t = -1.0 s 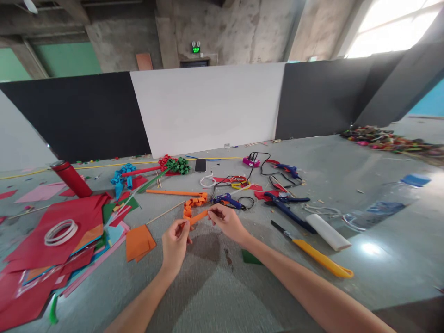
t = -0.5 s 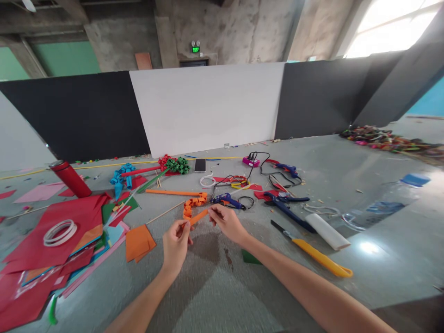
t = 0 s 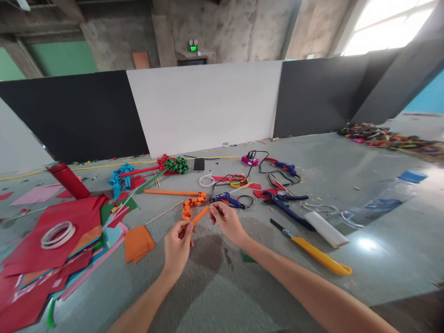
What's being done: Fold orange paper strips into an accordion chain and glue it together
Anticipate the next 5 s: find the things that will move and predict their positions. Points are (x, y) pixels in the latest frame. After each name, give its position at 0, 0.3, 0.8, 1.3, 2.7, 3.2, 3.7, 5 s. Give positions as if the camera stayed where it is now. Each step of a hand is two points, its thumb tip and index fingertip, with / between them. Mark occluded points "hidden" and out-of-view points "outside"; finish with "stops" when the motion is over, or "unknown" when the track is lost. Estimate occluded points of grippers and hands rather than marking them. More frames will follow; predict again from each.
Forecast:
left hand: (192, 224)/(193, 226) (190, 222)/(190, 225) (191, 223)/(192, 226) (191, 223)/(191, 226) (199, 230)/(200, 237) (200, 229)/(201, 235) (176, 227)/(179, 216) (187, 228)/(188, 218)
right hand: (211, 206)/(212, 215) (218, 199)/(216, 206) (209, 208)/(209, 213) (212, 208)/(212, 214) (201, 222)/(203, 229) (203, 220)/(206, 228) (208, 212)/(210, 221) (201, 222)/(196, 226)

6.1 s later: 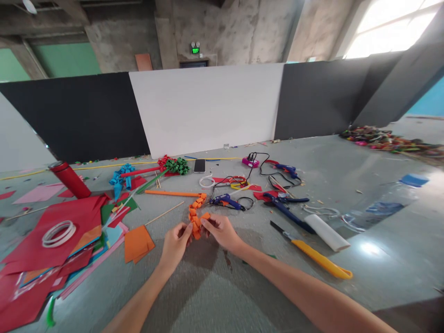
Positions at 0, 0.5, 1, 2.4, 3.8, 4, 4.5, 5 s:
orange paper strip: (203, 219) (200, 221) (196, 227) stops
left hand: (192, 224)/(192, 237) (195, 226)/(192, 240) (192, 226)/(193, 229) (197, 234)/(201, 217) (199, 236)/(200, 219) stops
right hand: (202, 220)/(203, 230) (202, 224)/(197, 225) (202, 230)/(192, 216) (199, 226)/(197, 232) (197, 228)/(204, 240) (198, 229)/(203, 240) (196, 229)/(200, 239) (199, 223)/(199, 230)

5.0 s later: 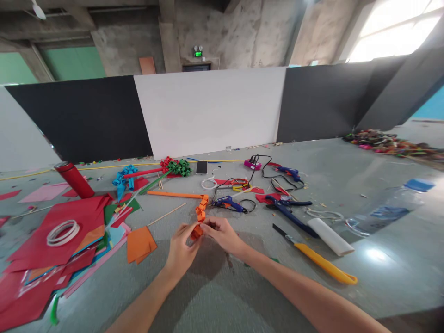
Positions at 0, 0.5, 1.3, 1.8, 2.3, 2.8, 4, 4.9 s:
orange paper chain: (201, 214) (201, 214) (201, 215) (200, 220) (201, 222) (201, 223) (200, 222) (201, 218)
blue hot glue gun: (228, 203) (227, 201) (227, 189) (213, 202) (209, 206) (209, 206) (210, 207) (225, 191)
left hand: (201, 235)/(202, 223) (199, 232)/(198, 223) (196, 229)/(192, 220) (196, 228)/(193, 221) (196, 229)/(195, 222) (197, 229)/(195, 221) (196, 229)/(192, 217) (195, 228)/(191, 216)
right hand: (201, 224)/(201, 231) (225, 203)/(233, 200) (225, 198)/(233, 193) (215, 212)/(218, 200) (214, 215)/(213, 203) (215, 215)/(212, 203) (216, 213)/(214, 203) (227, 199)/(230, 192)

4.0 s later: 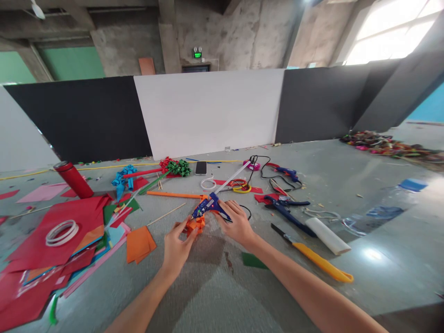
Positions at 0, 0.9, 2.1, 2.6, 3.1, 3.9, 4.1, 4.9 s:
orange paper strip: (190, 226) (190, 225) (201, 231) (202, 232) (202, 234) hidden hidden hidden
blue hot glue gun: (210, 206) (224, 191) (229, 200) stops
left hand: (195, 228)/(192, 217) (194, 228)/(190, 216) (205, 238)/(206, 228) (206, 238)/(209, 232) (206, 239)/(211, 230) (197, 235)/(204, 230) (195, 235)/(201, 232) (196, 237)/(199, 234)
right hand: (216, 213)/(213, 203) (226, 199)/(229, 192) (207, 229)/(201, 224) (208, 231)/(202, 228) (208, 233)/(203, 233) (206, 234)/(203, 234) stops

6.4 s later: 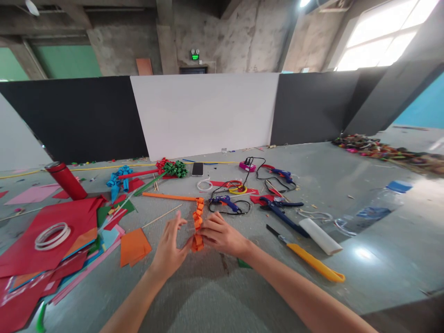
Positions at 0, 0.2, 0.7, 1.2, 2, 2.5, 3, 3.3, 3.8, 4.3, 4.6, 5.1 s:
left hand: (191, 236)/(183, 214) (191, 236)/(175, 210) (185, 229)/(184, 214) (184, 224)/(185, 226) (150, 213)/(154, 223) (141, 211)/(147, 210) (168, 217)/(163, 229) (188, 231)/(190, 229) (190, 236)/(195, 237) (184, 231)/(187, 231) stops
right hand: (201, 237)/(197, 235) (200, 237)/(199, 235) (202, 231)/(198, 230) (203, 229)/(199, 226) (204, 228)/(199, 225) (203, 228)/(200, 226) (203, 230)/(198, 227) (200, 235)/(197, 231) (200, 235)/(194, 234) (199, 237)/(198, 235) (198, 236)/(199, 237) (200, 236)/(201, 241)

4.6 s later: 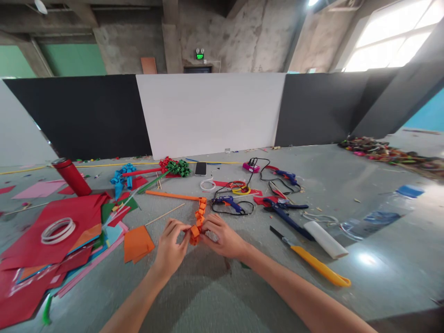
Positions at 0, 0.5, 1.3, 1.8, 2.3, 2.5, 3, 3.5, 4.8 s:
orange paper chain: (199, 224) (200, 226) (200, 227) (194, 229) (194, 230) (193, 230) (192, 227) stops
left hand: (189, 230)/(192, 231) (186, 228)/(189, 229) (186, 226)/(188, 226) (173, 219)/(174, 219) (173, 220)/(175, 217) (174, 220)/(175, 219) (145, 223)/(136, 212) (143, 232)/(142, 228) (146, 220)/(143, 224)
right hand: (202, 236)/(202, 236) (204, 235)/(204, 240) (205, 236)/(205, 241) (211, 231)/(210, 238) (207, 231)/(210, 239) stops

